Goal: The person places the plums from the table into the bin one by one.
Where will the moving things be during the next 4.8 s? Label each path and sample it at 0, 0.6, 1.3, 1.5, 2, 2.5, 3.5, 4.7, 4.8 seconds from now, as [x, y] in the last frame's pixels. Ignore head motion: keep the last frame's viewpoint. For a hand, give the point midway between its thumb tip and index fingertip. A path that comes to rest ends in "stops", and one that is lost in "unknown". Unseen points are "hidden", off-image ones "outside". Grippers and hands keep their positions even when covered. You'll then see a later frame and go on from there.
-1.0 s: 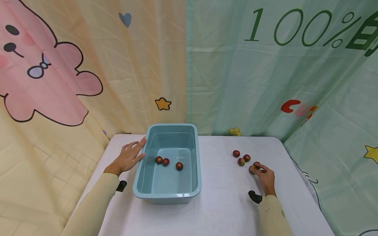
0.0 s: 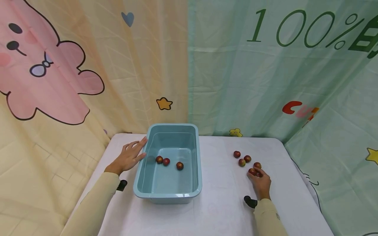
dark red plum: [252, 172] [252, 172] [245, 168] [240, 165] [231, 158] [225, 154] [213, 145] [196, 135] [195, 135]
right hand: [251, 171] [251, 171] [243, 168] [239, 165] [229, 158] [222, 153] [210, 144] [193, 136] [191, 136]

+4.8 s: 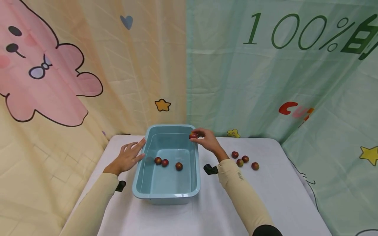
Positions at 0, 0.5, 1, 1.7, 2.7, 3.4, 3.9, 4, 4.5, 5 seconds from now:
dark red plum: [193, 136] [188, 143] [187, 170] stops
right hand: [189, 136] [184, 137] [189, 136] [197, 136] [207, 144] [217, 147] [223, 149] [225, 150] [230, 152] [234, 157]

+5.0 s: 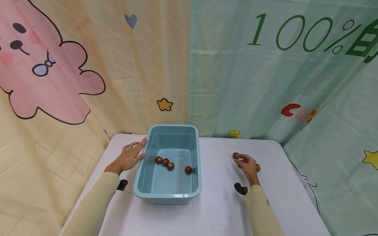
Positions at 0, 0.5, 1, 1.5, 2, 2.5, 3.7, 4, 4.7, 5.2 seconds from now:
red and yellow plum: [240, 165] [240, 165] [242, 163] [238, 164] [235, 162] [234, 163] [227, 161] [224, 158] [217, 155] [213, 151]
right hand: [236, 158] [241, 161] [242, 163] [239, 165] [234, 162] [234, 163] [226, 161] [223, 158] [215, 154] [211, 150]

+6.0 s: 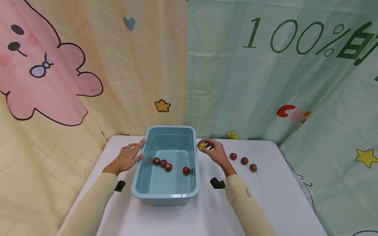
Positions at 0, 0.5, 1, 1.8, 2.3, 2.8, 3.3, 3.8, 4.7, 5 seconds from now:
red and yellow plum: [201, 145] [196, 144] [188, 145] [159, 186] [159, 186] [159, 186] [159, 186] hidden hidden hidden
right hand: [199, 144] [193, 144] [185, 146] [186, 145] [193, 143] [201, 142] [213, 143] [221, 145] [230, 148] [233, 149]

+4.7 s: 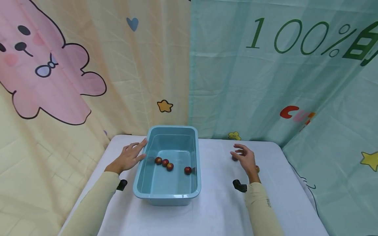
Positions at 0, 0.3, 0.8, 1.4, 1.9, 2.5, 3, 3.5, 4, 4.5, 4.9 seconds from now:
red plum: [257, 169] [257, 169] [257, 169] [257, 169] [257, 169] [257, 169] [255, 170] [255, 171] [254, 170] [250, 169] [247, 165]
right hand: [232, 148] [235, 149] [240, 153] [246, 158] [250, 162] [255, 167] [255, 170] [255, 171] [254, 171] [250, 169] [246, 166]

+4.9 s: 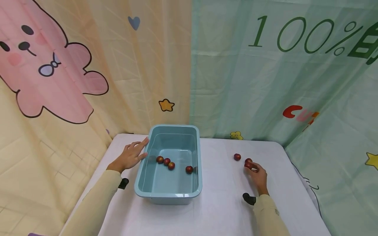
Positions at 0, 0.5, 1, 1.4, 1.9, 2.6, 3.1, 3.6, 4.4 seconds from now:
red plum: [249, 165] [244, 161] [237, 157] [233, 153] [225, 148] [215, 143] [204, 141] [194, 140] [170, 152]
right hand: [248, 166] [243, 160] [235, 157] [231, 152] [223, 147] [212, 142] [201, 141] [191, 141] [187, 140]

